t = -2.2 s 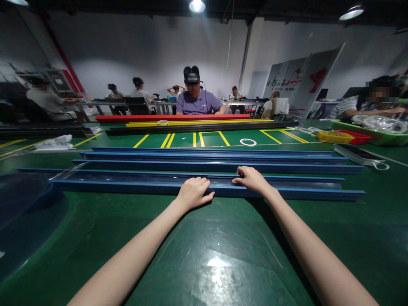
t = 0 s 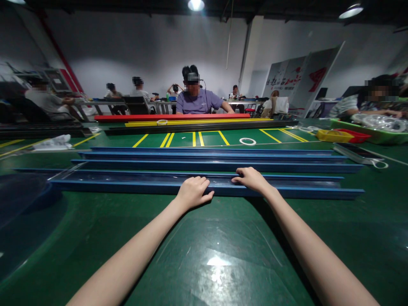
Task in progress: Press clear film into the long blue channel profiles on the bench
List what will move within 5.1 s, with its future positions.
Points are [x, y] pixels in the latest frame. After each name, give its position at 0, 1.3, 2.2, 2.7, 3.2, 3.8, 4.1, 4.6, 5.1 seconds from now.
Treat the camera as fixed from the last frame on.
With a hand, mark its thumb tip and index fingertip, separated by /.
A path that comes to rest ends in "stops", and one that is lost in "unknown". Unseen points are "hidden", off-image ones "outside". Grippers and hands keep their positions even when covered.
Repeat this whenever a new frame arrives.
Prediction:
long blue channel profile: [183, 183] [183, 183] [184, 183] [183, 183] [183, 183] [187, 185] [198, 186] [210, 185] [211, 186]
right hand: [232, 179]/[237, 179] [233, 179]/[237, 179] [233, 179]/[236, 178] [233, 179]/[237, 179] [222, 176]/[224, 177] [219, 194]/[217, 175] [232, 194]/[227, 176] [252, 194]/[244, 176] [252, 194]/[243, 176]

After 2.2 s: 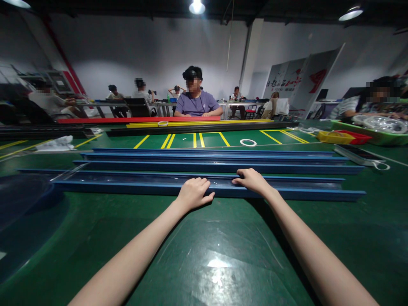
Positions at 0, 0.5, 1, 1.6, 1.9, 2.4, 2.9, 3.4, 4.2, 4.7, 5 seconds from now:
long blue channel profile: [184, 184] [184, 184] [184, 184] [188, 186] [199, 187] [211, 186] stops
right hand: [233, 180]/[237, 180] [233, 180]/[237, 180] [222, 177]/[225, 178] [220, 195]/[217, 176] [233, 195]/[228, 177] [253, 195]/[244, 177] stops

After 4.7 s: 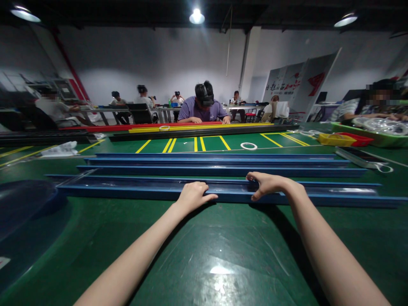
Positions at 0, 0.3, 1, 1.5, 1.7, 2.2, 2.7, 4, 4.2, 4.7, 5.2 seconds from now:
long blue channel profile: [212, 191] [212, 191] [214, 192] [216, 191] [221, 192] [234, 190] stops
right hand: [254, 199]/[244, 181] [254, 200]/[245, 181] [221, 201]/[217, 181] [224, 200]/[219, 182] [231, 200]/[225, 181] [249, 199]/[239, 180] [250, 198]/[240, 180] [249, 199]/[239, 180] [244, 200]/[236, 179] [221, 200]/[218, 181] [221, 199]/[218, 180]

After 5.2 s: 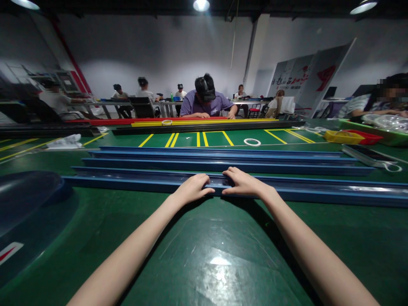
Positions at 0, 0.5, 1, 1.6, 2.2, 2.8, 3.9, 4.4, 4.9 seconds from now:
long blue channel profile: [238, 186] [249, 186] [260, 187] [261, 188] [261, 188] [266, 189] [267, 190] [279, 191] [287, 190]
right hand: [223, 194]/[221, 175] [238, 195]/[233, 178] [254, 194]/[245, 178] [254, 195]/[245, 177] [254, 195]/[246, 177] [261, 195]/[249, 178] [228, 195]/[223, 177] [245, 197]/[236, 179] [255, 196]/[242, 177]

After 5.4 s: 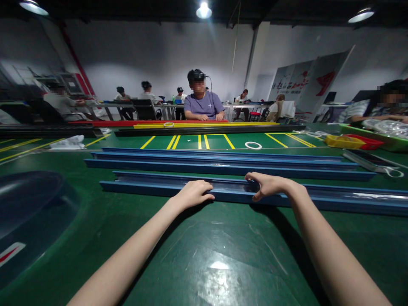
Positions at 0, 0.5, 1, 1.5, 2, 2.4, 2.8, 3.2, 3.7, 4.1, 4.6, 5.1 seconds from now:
long blue channel profile: [287, 195] [287, 194] [286, 194] [287, 195] [289, 196] [287, 202] [282, 204] [278, 205] [275, 205] [277, 207] stops
left hand: [214, 197]/[210, 195] [215, 197]/[206, 196] [215, 197]/[208, 196] [209, 199]/[207, 192] [191, 197]/[187, 191] [192, 203]/[185, 201] [192, 206]/[185, 207] [189, 211]/[184, 204] [180, 210]/[171, 206] [179, 208]/[172, 202] stops
right hand: [255, 200]/[243, 182] [255, 200]/[243, 182] [246, 203]/[237, 181] [225, 199]/[222, 181] [228, 200]/[223, 181] [237, 209]/[224, 187] [222, 216]/[216, 191] [207, 213]/[205, 194] [207, 211]/[206, 193] [206, 212]/[205, 193] stops

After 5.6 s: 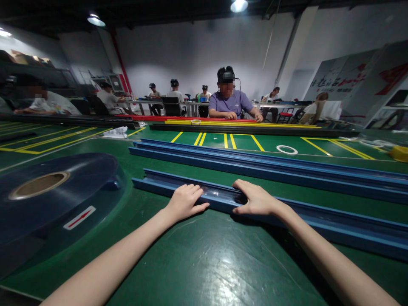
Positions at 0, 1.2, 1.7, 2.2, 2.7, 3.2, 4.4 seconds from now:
long blue channel profile: [328, 224] [328, 224] [328, 224] [343, 226] [367, 231] [355, 230] [338, 228]
left hand: [208, 204]/[200, 196] [208, 204]/[200, 196] [208, 204]/[200, 196] [209, 205]/[206, 195] [208, 202]/[201, 197] [196, 187]/[193, 195] [188, 187]/[184, 195]
right hand: [235, 212]/[232, 191] [235, 212]/[232, 191] [235, 212]/[232, 191] [244, 214]/[240, 195] [263, 219]/[250, 196] [228, 210]/[224, 185] [209, 187]/[218, 188]

